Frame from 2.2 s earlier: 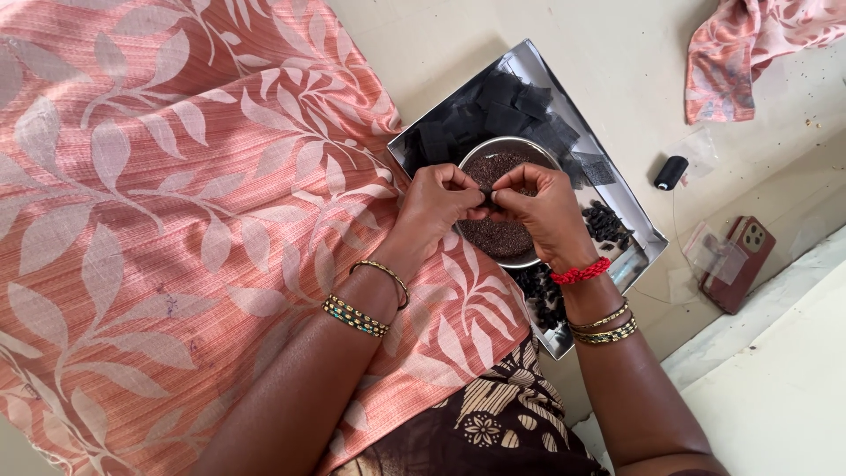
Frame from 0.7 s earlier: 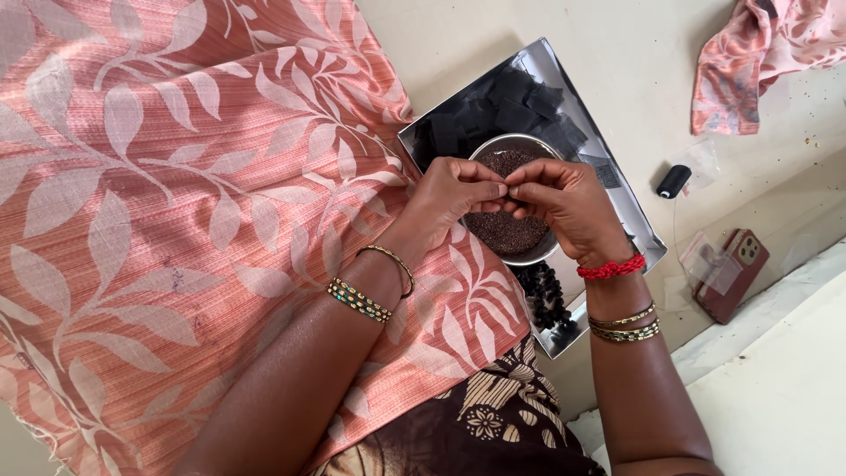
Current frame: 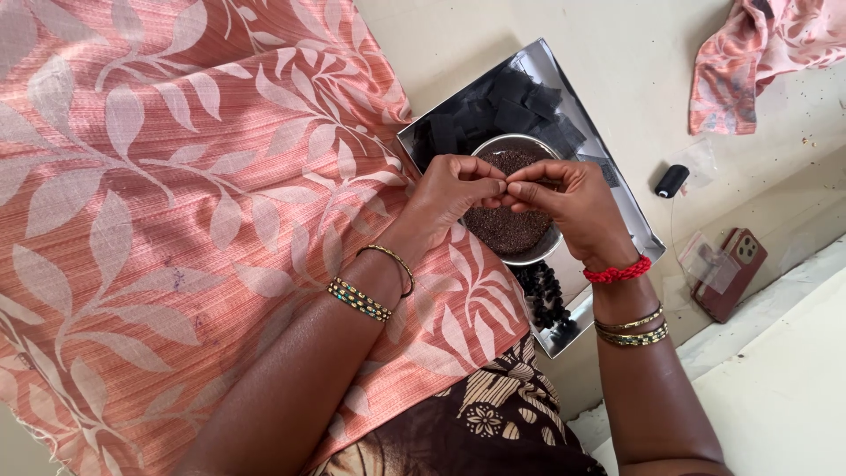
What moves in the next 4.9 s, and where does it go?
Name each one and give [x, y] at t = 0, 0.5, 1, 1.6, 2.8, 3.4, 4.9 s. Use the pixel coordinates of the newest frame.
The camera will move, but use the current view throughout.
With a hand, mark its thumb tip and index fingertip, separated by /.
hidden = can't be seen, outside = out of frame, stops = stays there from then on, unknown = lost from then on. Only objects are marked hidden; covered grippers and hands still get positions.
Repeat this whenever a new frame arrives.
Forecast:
small black fabric piece: [506, 190] [512, 179] [511, 182] [529, 192] [519, 186] [526, 198] [515, 182]
left hand: [502, 183]/[505, 181] [510, 181]/[511, 175] [502, 173]/[508, 176] [529, 195]/[531, 190] [507, 178]/[513, 184] [516, 201]/[518, 197] [505, 179]/[513, 173]
right hand: [514, 187]/[509, 181] [521, 172]/[516, 170] [518, 189]/[516, 174] [542, 185]/[534, 187] [523, 187]/[518, 179] [533, 200]/[525, 197] [519, 184]/[517, 176]

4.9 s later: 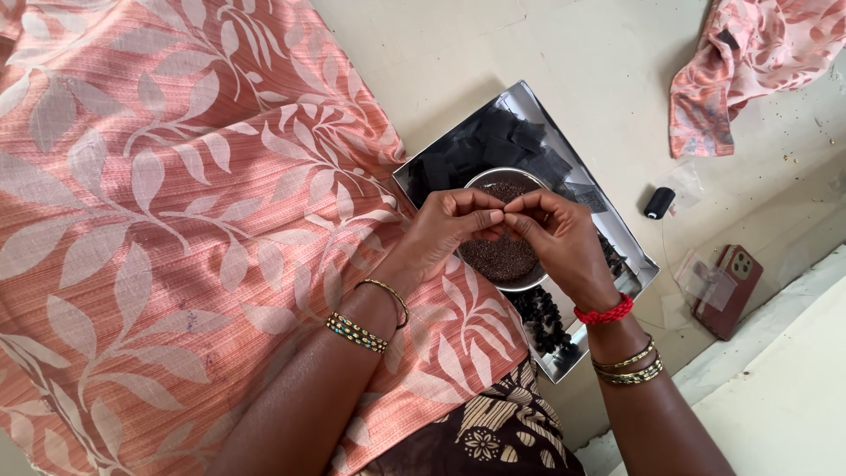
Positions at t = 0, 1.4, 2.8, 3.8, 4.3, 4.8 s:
small black fabric piece: [504, 217] [509, 229] [500, 236] [568, 277] stops
left hand: [496, 213]/[504, 207] [505, 234]/[505, 228] [493, 238]/[497, 235] [484, 232]/[487, 234] stops
right hand: [510, 218]/[507, 211] [517, 233]/[513, 230] [507, 240]/[505, 237] [582, 210]/[591, 204] [563, 176]/[567, 165] [536, 146]/[534, 136]

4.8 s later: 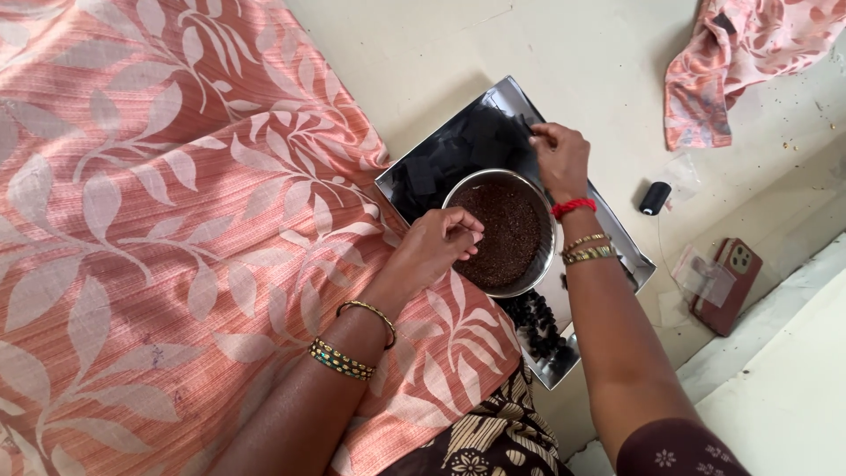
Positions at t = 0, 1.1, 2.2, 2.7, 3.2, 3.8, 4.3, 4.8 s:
small black fabric piece: [527, 135] [469, 209] [460, 218] [465, 220] [468, 227] [472, 227] [474, 223] [482, 220]
left hand: [480, 234]/[482, 235] [461, 197]/[464, 200] [450, 213]/[462, 208] [456, 219]/[468, 216] [462, 223]/[474, 217] [464, 221]/[475, 221] [470, 222]/[480, 218] [471, 219]/[483, 216]
right hand: [533, 139]/[531, 129] [493, 199]/[488, 193] [487, 263]/[483, 245] [506, 242]/[501, 235] [494, 229]/[477, 224] [506, 238]/[501, 234] [484, 229]/[483, 222] [498, 221]/[493, 211]

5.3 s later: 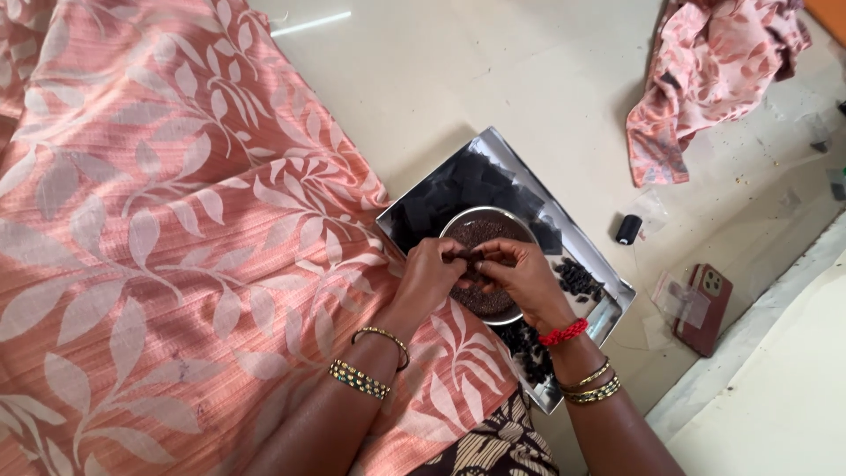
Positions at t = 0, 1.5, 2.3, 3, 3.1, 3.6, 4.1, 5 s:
small black fabric piece: [471, 260] [477, 281] [477, 277] [479, 284] [476, 282] [474, 280] [479, 279] [485, 286]
left hand: [463, 261]/[465, 253] [474, 282]/[476, 278] [460, 272]/[474, 270] [473, 274]/[470, 272] [472, 274]/[468, 270] [473, 272]/[474, 266] [480, 284]/[479, 278] [485, 289]/[487, 281]
right hand: [479, 264]/[472, 256] [487, 287]/[471, 275] [490, 279]/[480, 278] [483, 282]/[471, 279] [484, 284]/[471, 277] [479, 285]/[471, 273] [488, 269]/[481, 263] [490, 286]/[486, 285]

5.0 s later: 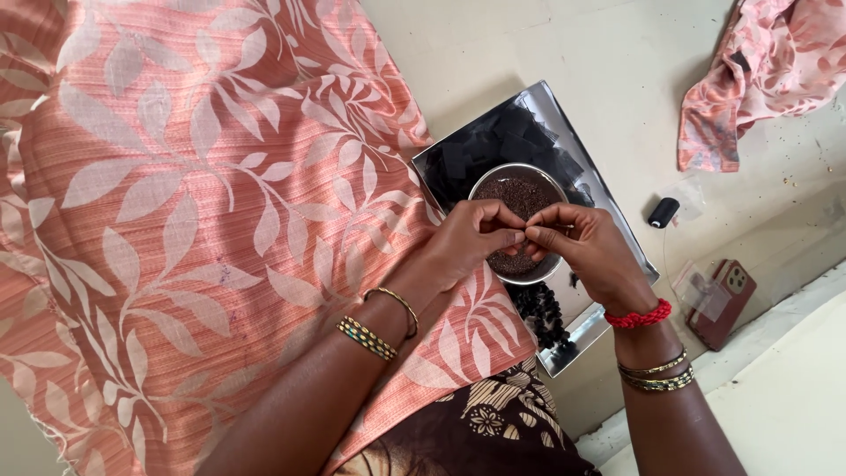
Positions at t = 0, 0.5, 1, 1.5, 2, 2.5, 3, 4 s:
left hand: [523, 236]/[525, 230] [524, 215]/[532, 199] [519, 228]/[521, 223] [524, 240]/[529, 226] [512, 222]/[516, 225] [519, 232]/[518, 224] [507, 216]/[507, 205] [508, 208]/[516, 217]
right hand: [531, 233]/[525, 232] [549, 224]/[541, 220] [530, 225]/[528, 221] [539, 231]/[531, 229] [529, 238]/[529, 230] [529, 231]/[529, 220] [525, 229]/[520, 216] [529, 228]/[527, 223]

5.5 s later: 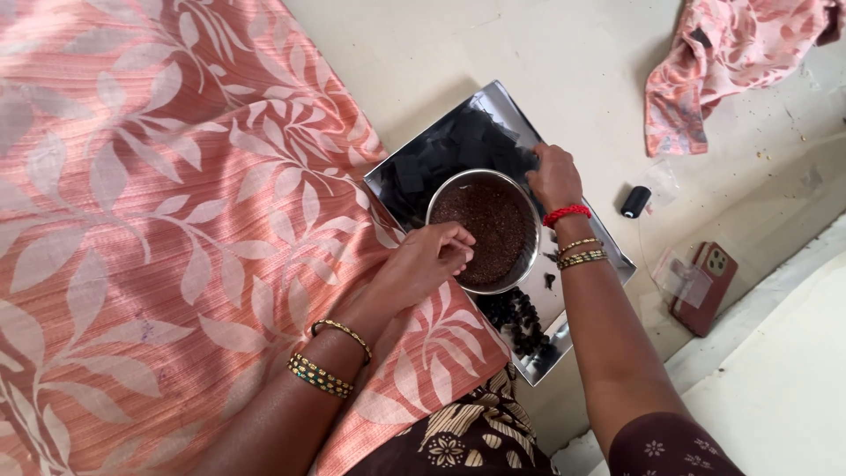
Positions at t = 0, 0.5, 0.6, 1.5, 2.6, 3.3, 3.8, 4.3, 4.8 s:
small black fabric piece: [527, 163] [533, 165] [529, 167] [455, 208] [462, 220] [475, 216] [479, 225] stops
left hand: [469, 254]/[471, 248] [466, 244]/[469, 240] [460, 229]/[465, 223] [446, 187]/[437, 176] [455, 201]/[457, 199] [474, 214]/[484, 204] [467, 223]/[478, 216] [477, 225]/[490, 224] [475, 224]/[485, 222]
right hand: [530, 172]/[535, 151] [540, 161]/[544, 155] [538, 159]/[541, 155] [479, 188]/[479, 187] [481, 195]/[478, 191] [497, 257]/[495, 245] [522, 225]/[513, 224] [505, 230]/[492, 223] [517, 232]/[510, 225]

